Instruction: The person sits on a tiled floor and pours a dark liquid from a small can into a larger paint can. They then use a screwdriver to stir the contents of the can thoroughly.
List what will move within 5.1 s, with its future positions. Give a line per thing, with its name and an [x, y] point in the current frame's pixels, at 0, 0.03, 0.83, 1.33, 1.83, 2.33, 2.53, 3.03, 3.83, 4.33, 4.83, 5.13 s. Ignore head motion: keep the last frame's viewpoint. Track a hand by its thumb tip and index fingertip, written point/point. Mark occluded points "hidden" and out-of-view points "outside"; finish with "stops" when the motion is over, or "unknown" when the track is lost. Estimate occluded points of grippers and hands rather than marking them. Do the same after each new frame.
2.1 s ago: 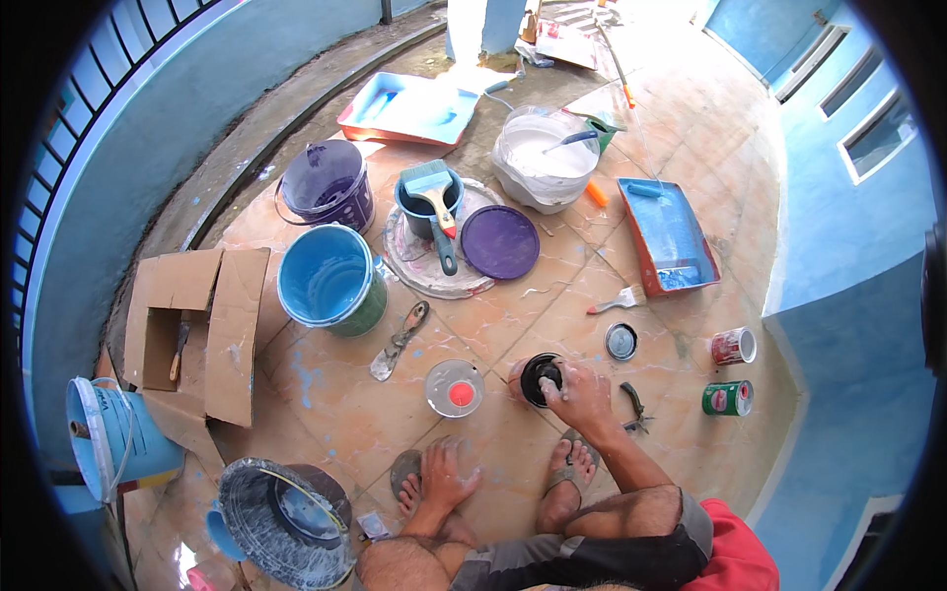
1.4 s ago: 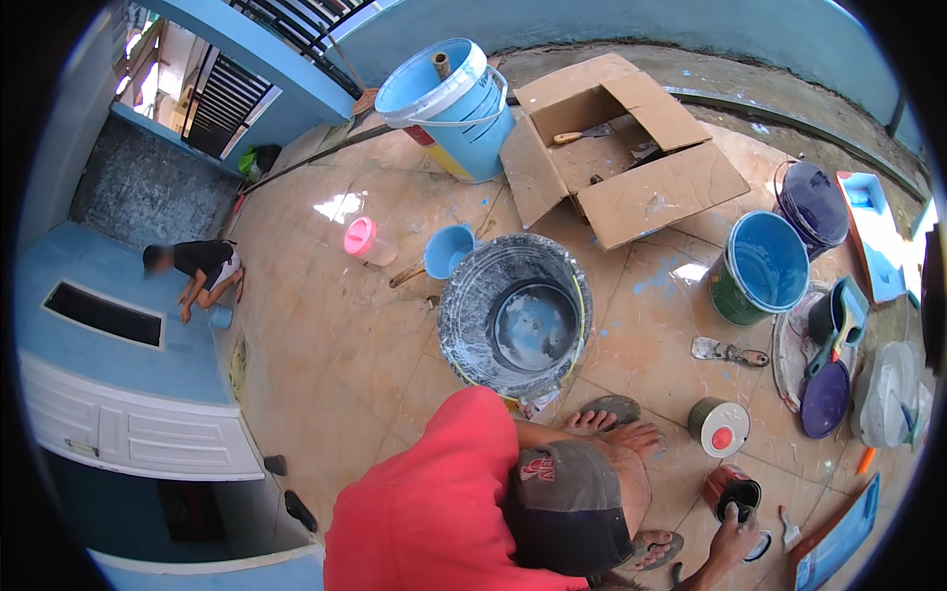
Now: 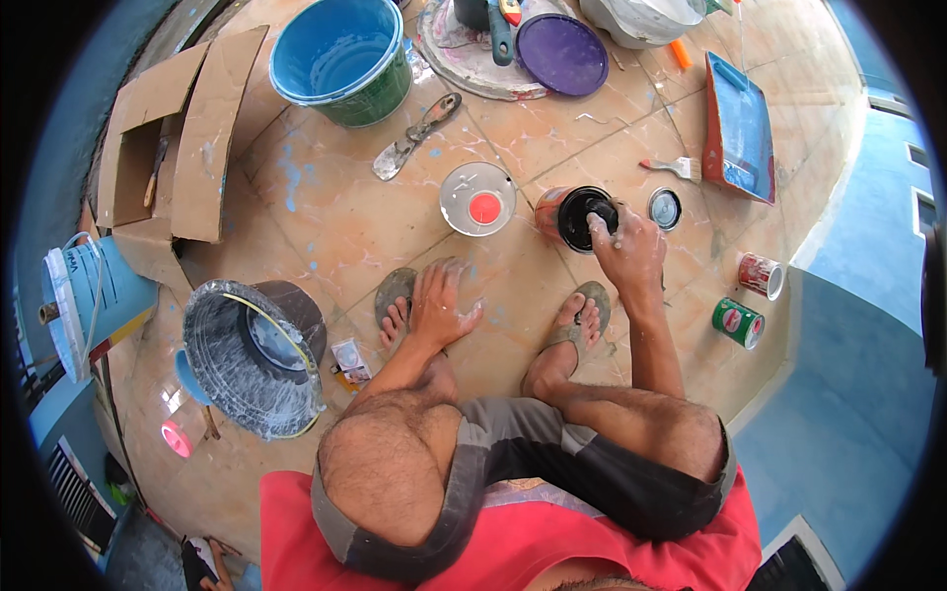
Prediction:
green and black screwdriver: [604, 217] [606, 218] [602, 211] [591, 211] [587, 222] [576, 225] [586, 212] [591, 215] [588, 209] [585, 220] [577, 226] [589, 213]
right hand: [592, 221]/[610, 209] [596, 221]/[615, 210] [591, 212]/[608, 200] [587, 221]/[600, 218] [582, 231]/[598, 230] [575, 238]/[588, 235] [578, 218]/[594, 216] [584, 222]/[601, 218] [578, 219]/[595, 211] [577, 230]/[593, 222] [573, 236]/[589, 233] [582, 221]/[597, 221]

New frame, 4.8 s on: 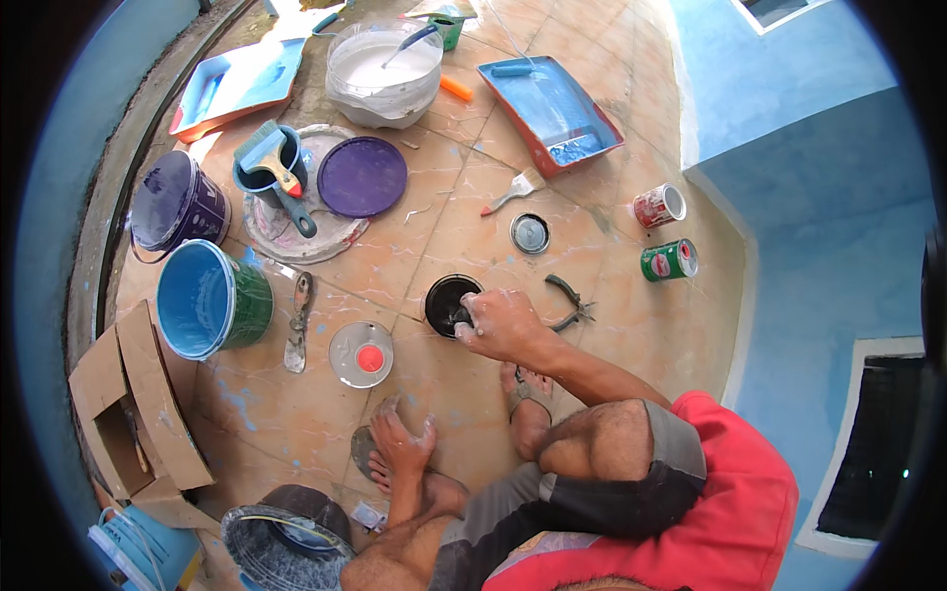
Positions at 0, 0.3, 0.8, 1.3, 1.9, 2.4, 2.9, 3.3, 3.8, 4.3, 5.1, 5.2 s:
green and black screwdriver: [462, 315] [462, 298] [466, 303] [461, 315] [451, 299] [460, 293] [466, 305] [465, 303] [460, 315] [454, 307] [452, 310] [455, 295]
right hand: [463, 326]/[476, 312] [460, 310]/[474, 299] [469, 315]/[479, 302] [463, 325]/[475, 310] [449, 309]/[464, 299] [460, 305]/[474, 294] [465, 319]/[478, 300] [462, 316]/[477, 299] [459, 324]/[475, 312] [452, 315]/[468, 305] [453, 316]/[467, 311] [452, 308]/[468, 300]

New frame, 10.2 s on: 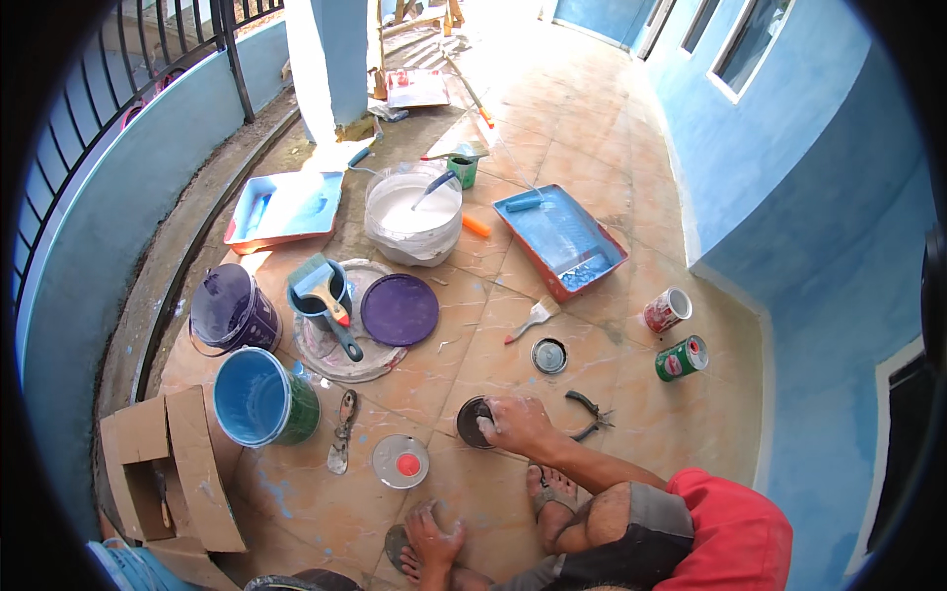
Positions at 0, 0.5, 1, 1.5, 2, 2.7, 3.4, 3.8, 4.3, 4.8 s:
green and black screwdriver: [484, 412] [488, 417] [490, 422] [482, 431] [478, 425] [497, 423] [533, 392] [547, 383] [505, 403] [507, 412]
right hand: [481, 424]/[494, 416] [485, 428]/[497, 418] [487, 434]/[502, 421] [481, 442]/[493, 429] [474, 434]/[489, 425] [493, 429]/[506, 417] [548, 391]/[550, 373] [565, 384]/[572, 359] [506, 412]/[513, 390] [502, 419]/[510, 401]

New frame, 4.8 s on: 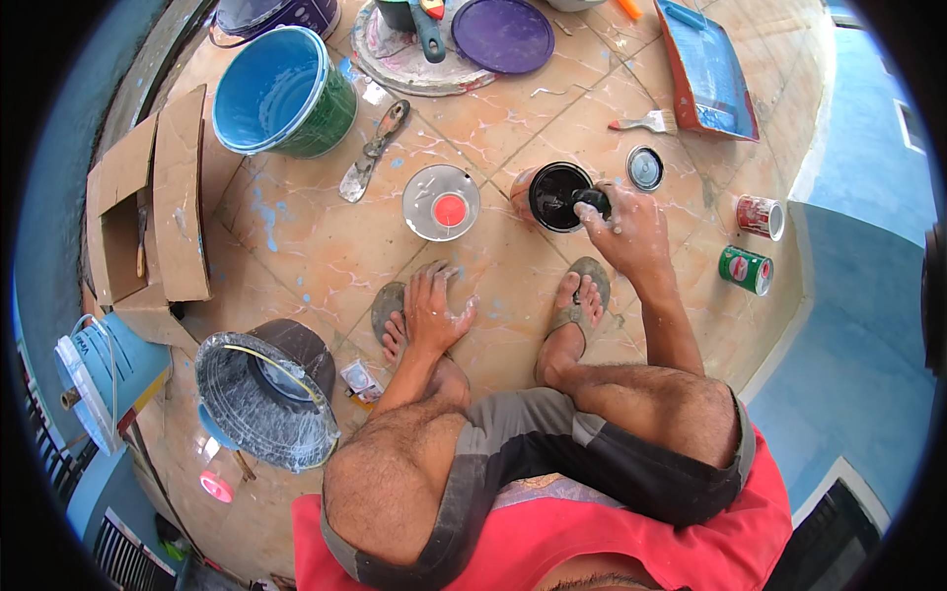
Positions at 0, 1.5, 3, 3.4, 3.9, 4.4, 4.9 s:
green and black screwdriver: [589, 201] [661, 216] stops
right hand: [582, 205]/[597, 191] [678, 232]/[691, 208] [660, 239]/[681, 213] [659, 235]/[679, 211] [662, 236]/[685, 211] [672, 232]/[689, 207] [670, 234]/[689, 207]

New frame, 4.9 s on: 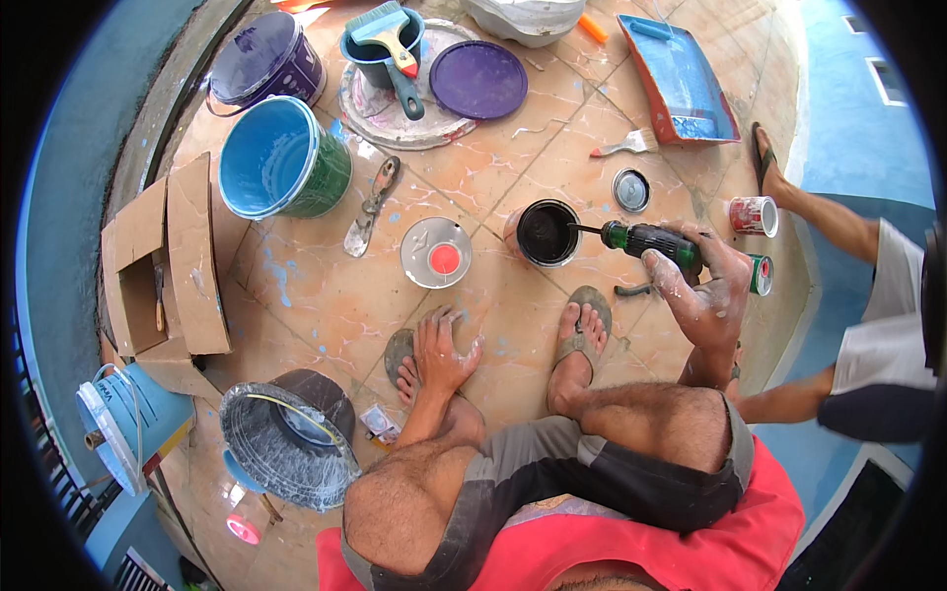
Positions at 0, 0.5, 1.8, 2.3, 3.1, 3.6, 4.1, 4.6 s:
green and black screwdriver: [638, 239] [636, 239] [624, 232] [625, 231] [625, 231] [615, 222] [560, 135] [438, 120]
right hand: [648, 256]/[664, 226] [647, 255]/[663, 227] [633, 243]/[646, 224] [635, 242]/[646, 224] [635, 238]/[648, 221] [653, 217]/[651, 227] [599, 152]/[589, 143] [455, 136]/[457, 107]

